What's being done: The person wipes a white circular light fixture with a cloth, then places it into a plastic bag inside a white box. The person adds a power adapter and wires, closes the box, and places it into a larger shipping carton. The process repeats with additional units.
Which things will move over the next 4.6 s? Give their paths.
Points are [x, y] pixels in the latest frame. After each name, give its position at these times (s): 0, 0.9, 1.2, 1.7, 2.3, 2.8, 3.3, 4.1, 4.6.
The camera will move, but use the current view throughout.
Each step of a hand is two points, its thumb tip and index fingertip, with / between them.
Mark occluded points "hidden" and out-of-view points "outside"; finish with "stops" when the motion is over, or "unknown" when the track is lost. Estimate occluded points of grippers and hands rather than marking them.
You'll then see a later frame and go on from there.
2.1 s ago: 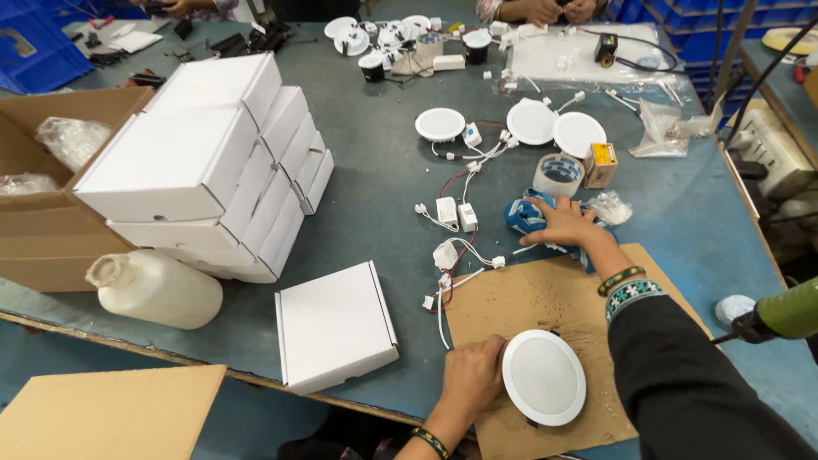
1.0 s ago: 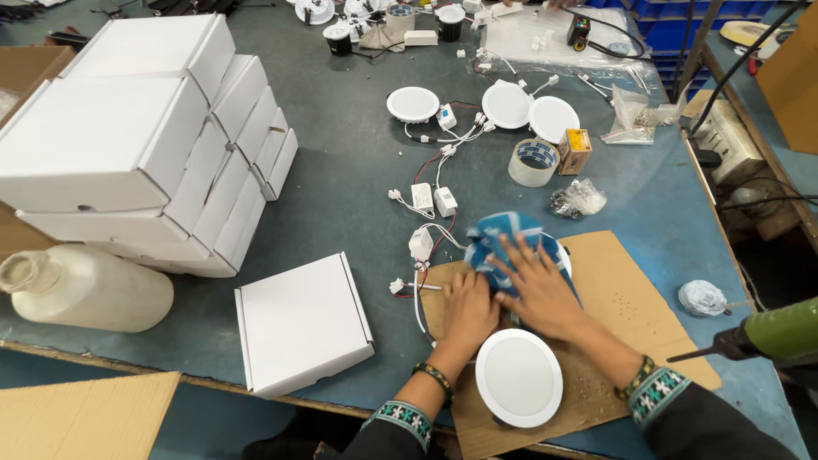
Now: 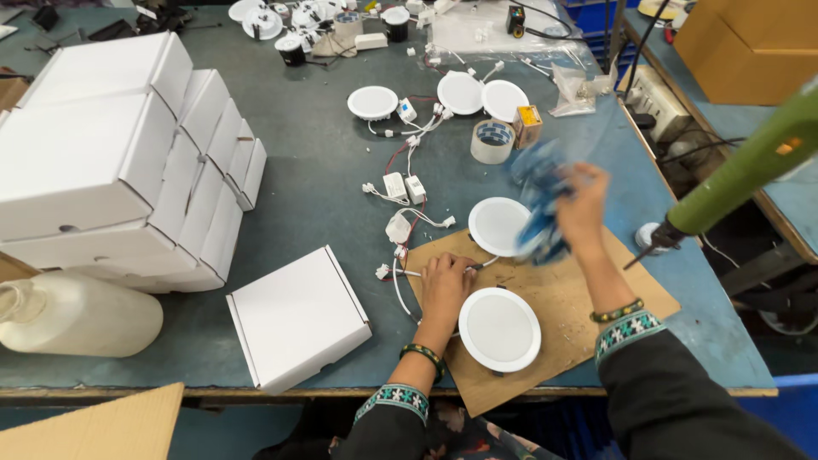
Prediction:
blue patterned cloth: [542, 198] [522, 231] [503, 225] [527, 209] [482, 252] [489, 247] [552, 202] hidden hidden
white round downlight: [500, 226] [500, 226] [463, 245] [474, 217] [465, 234] [468, 239] [469, 245] [476, 264] [476, 264]
left hand: [474, 273]/[472, 264] [468, 264]/[466, 257] [465, 258]/[443, 239] [463, 262]/[440, 240] [467, 263]/[447, 238] [465, 265]/[444, 240] [461, 254]/[436, 231] [303, 416]/[290, 408] [322, 428]/[312, 395]
right hand: [563, 200]/[560, 171] [519, 212]/[524, 209] [515, 209]/[509, 206] [564, 189]/[544, 183] [476, 227]/[472, 229] [492, 218]/[487, 216] [571, 191]/[576, 189] [365, 298]/[361, 282] [33, 321]/[3, 270]

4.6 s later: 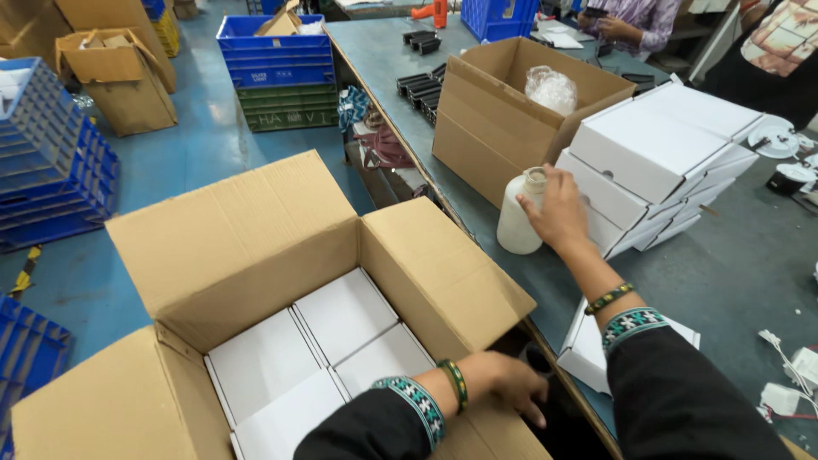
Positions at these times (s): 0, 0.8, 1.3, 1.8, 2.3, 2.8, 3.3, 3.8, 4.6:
translucent plastic bottle: [523, 212] outside outside outside outside stops
small white cardboard box: [601, 351] [601, 351] [601, 351] [601, 351] [601, 351] [645, 354] [689, 363] [705, 387] [730, 383]
left hand: [541, 427]/[540, 398] [549, 425]/[553, 404] [505, 380]/[503, 364] [498, 379]/[496, 364] [539, 392]/[542, 378] [557, 385]/[624, 357] [606, 382]/[629, 335] [629, 373]/[634, 328] [602, 388]/[626, 347]
right hand: [519, 198]/[542, 166] outside outside outside outside outside [707, 451]/[743, 411] [790, 440]/[786, 428] [685, 352]/[681, 313]

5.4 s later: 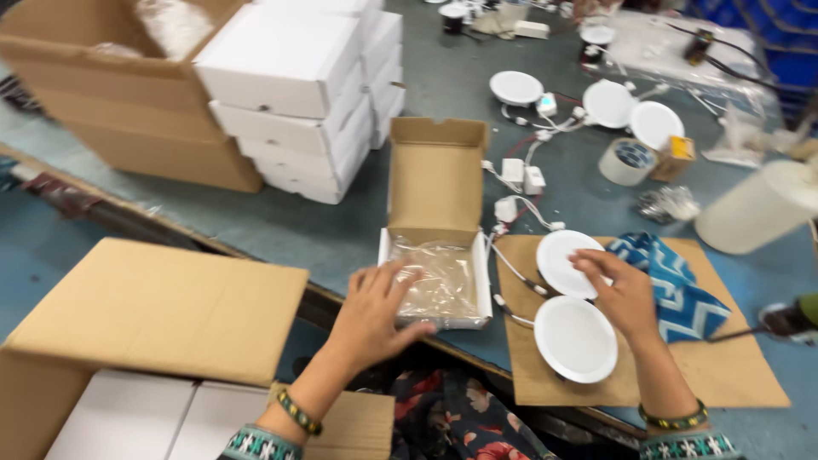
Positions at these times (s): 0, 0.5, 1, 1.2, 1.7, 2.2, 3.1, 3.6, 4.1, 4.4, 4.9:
white round downlight: [570, 263] [570, 263] [580, 272] [586, 272] outside [768, 228] [512, 272] [485, 277] [477, 279] [506, 256] [472, 287]
clear plastic bag: [437, 279] [441, 250] [427, 285] [429, 278] [436, 271] [440, 188] [434, 229] [413, 236] [420, 233] [434, 228] [403, 231]
left hand: [424, 325]/[416, 275] [401, 217]/[406, 221] [392, 253]/[393, 252] [389, 247]/[390, 246] [396, 244]/[400, 236] [386, 187]/[389, 180] [474, 246]/[471, 242] [494, 263]/[489, 261] [501, 269]/[497, 264] [498, 280]/[498, 271] [488, 241]/[485, 234]
right hand: [581, 265]/[575, 252] [606, 264]/[624, 244] [572, 261]/[579, 245] [586, 251]/[593, 245] [814, 175]/[807, 139] [737, 259]/[738, 216] [500, 300]/[526, 276] [491, 298]/[496, 279] [496, 298]/[492, 284] [520, 268]/[513, 246] [484, 302]/[485, 265]

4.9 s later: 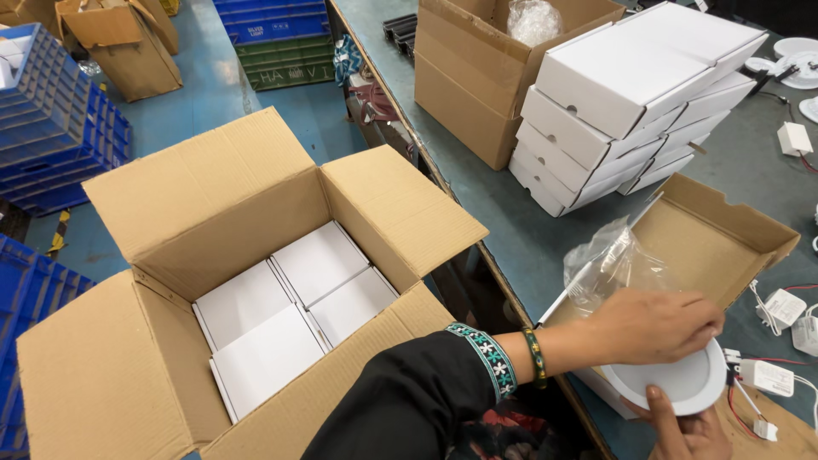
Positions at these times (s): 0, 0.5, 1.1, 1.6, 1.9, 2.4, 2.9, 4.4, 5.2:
white round downlight: [665, 364] [713, 372] [647, 372] [723, 378] [679, 367] [694, 369] [662, 351] [694, 383] [718, 379]
clear plastic bag: [616, 268] [695, 262] [764, 312] [687, 265] [662, 261] [701, 267] [626, 274] [713, 309] [670, 289]
left hand: [712, 339]/[713, 331] [666, 372]/[689, 367] [694, 389]/[718, 387] [671, 361]/[714, 353] [678, 371]/[720, 372] [669, 359]/[685, 354] [668, 362]/[663, 355] [647, 351]/[646, 344] [655, 389]/[648, 374]
right hand: [650, 392]/[675, 361] [688, 404]/[691, 384] [615, 388]/[637, 371] [684, 394]/[704, 376] [656, 400]/[763, 365] [685, 399]/[731, 375] [666, 395]/[694, 369] [752, 407]/[746, 391] [778, 419]/[776, 396]

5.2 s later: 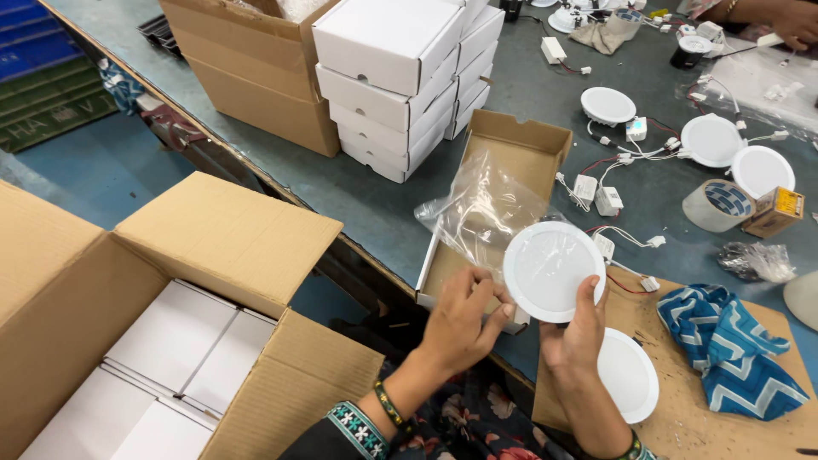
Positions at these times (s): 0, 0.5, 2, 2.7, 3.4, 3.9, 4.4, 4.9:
white round downlight: [553, 271] [531, 291] [551, 264] [592, 284] [584, 279] [565, 280] [556, 277] [576, 270]
clear plastic bag: [488, 220] [505, 218] [540, 215] [584, 214] [565, 222] [553, 229] [537, 239] [557, 235]
left hand: [509, 309]/[501, 298] [504, 305]/[500, 292] [520, 347]/[533, 346] [560, 267]/[567, 252] [547, 252]/[539, 247] [529, 269]/[540, 258] [539, 261]/[512, 241] [547, 305]/[547, 297]
right hand: [595, 282]/[591, 263] [554, 287]/[573, 256] [580, 267]/[588, 255] [586, 277]/[562, 269] [584, 279]/[552, 266] [577, 279]/[564, 268] [572, 275]/[557, 264] [616, 273]/[594, 254]

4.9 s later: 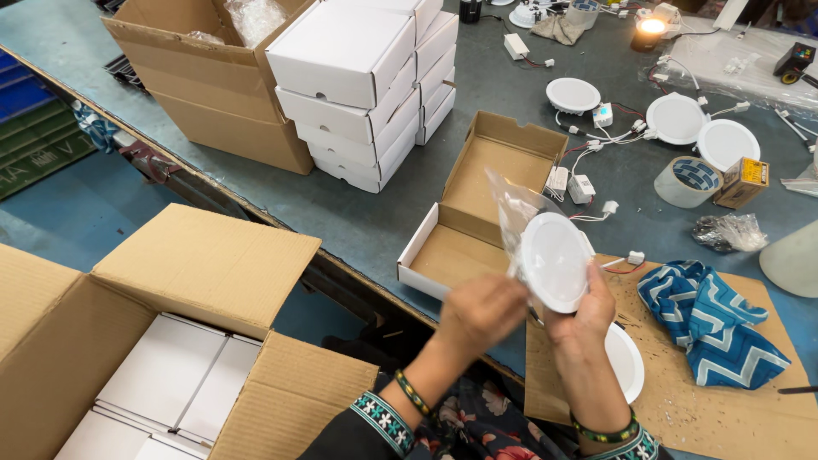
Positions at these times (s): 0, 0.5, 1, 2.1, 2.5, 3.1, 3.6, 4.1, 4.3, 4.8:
white round downlight: [555, 262] [484, 254] [478, 251] [489, 283] [489, 287] [492, 296] [469, 290] stops
clear plastic bag: [530, 230] [484, 254] [480, 247] [490, 274] [490, 278] [492, 296] [469, 288] stops
white power adapter with wires: [584, 243] [584, 243] hidden [566, 255] [562, 243] [470, 252] [472, 252] [463, 245] [465, 257] [469, 252]
left hand: [523, 301]/[522, 293] [449, 262]/[441, 264] [446, 251]/[439, 251] [507, 296]/[486, 260] [507, 294]/[486, 261] [499, 301]/[482, 263] [429, 219]/[413, 219] [449, 243]/[441, 231] [455, 309]/[446, 298] [438, 270]/[434, 265]
right hand: [593, 261]/[570, 245] [524, 243]/[528, 248] [530, 217]/[527, 219] [565, 246]/[585, 263] [554, 253]/[570, 231] [483, 258]/[471, 235] [503, 260]/[479, 227] [502, 248]/[512, 210] [496, 241]/[496, 210] [474, 280]/[459, 267]

